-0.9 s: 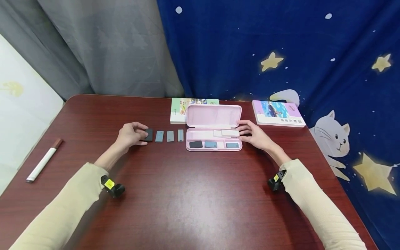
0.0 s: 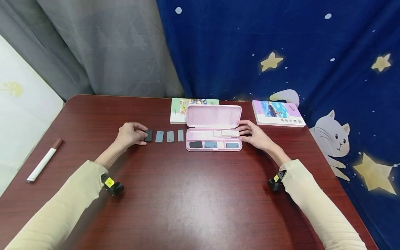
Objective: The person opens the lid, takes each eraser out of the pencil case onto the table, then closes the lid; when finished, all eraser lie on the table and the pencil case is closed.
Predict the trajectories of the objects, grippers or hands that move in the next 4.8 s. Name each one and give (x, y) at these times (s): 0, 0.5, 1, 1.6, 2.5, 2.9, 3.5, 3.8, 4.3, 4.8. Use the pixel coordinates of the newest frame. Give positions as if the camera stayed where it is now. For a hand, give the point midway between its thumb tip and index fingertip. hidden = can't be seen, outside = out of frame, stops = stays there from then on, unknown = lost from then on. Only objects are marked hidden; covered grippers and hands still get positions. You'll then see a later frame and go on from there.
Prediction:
left hand: (142, 133) (142, 130) (169, 129) (196, 137) (193, 145) (194, 143) (196, 145) stops

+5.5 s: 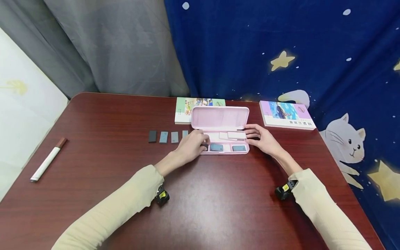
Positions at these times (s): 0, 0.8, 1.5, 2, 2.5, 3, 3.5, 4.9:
black eraser: (204, 147) (191, 137) (156, 135) (141, 136) stops
left hand: (204, 146) (189, 132) (150, 130) (136, 131) (133, 133) (134, 133) (135, 133) (181, 130)

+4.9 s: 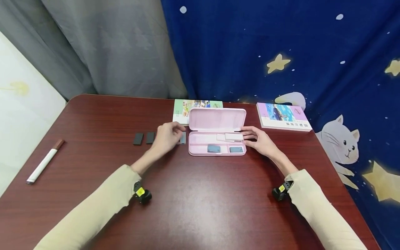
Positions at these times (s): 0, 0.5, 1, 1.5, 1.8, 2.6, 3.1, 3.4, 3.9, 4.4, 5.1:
white eraser: (234, 137) (234, 137) (234, 137) (237, 136) (237, 136) (231, 133) (225, 135) (212, 142) (188, 152) (180, 156) (179, 157)
left hand: (179, 131) (220, 134) (232, 135) (232, 136) (232, 137) (227, 129) (221, 130) (208, 137) (183, 147) (175, 152) (173, 153)

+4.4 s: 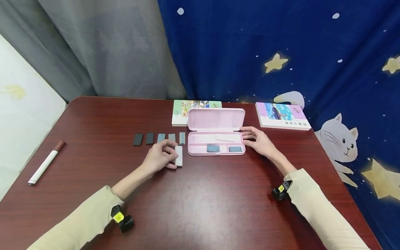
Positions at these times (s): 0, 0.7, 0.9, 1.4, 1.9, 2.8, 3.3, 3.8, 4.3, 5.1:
left hand: (174, 152) (172, 153) (172, 154) (172, 155) (174, 154) (219, 135) (227, 135) (225, 138) (224, 136) (217, 127)

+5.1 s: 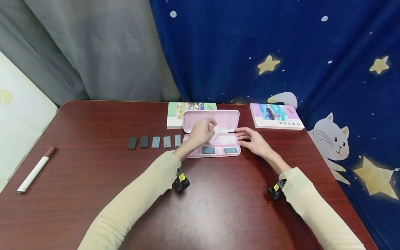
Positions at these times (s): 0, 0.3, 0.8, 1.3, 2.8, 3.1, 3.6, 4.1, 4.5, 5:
white eraser: (214, 135) (209, 134) (203, 136) (195, 139) (160, 160) stops
left hand: (212, 129) (205, 129) (199, 130) (192, 133) (156, 155) stops

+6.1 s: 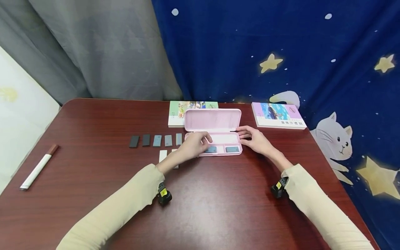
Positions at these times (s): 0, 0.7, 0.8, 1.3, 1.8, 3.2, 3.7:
blue-grey eraser: (211, 149) (213, 150) (212, 150) (213, 150) (213, 149) (204, 144) (196, 146)
left hand: (206, 144) (211, 149) (210, 149) (211, 150) (210, 147) (200, 141) (194, 142)

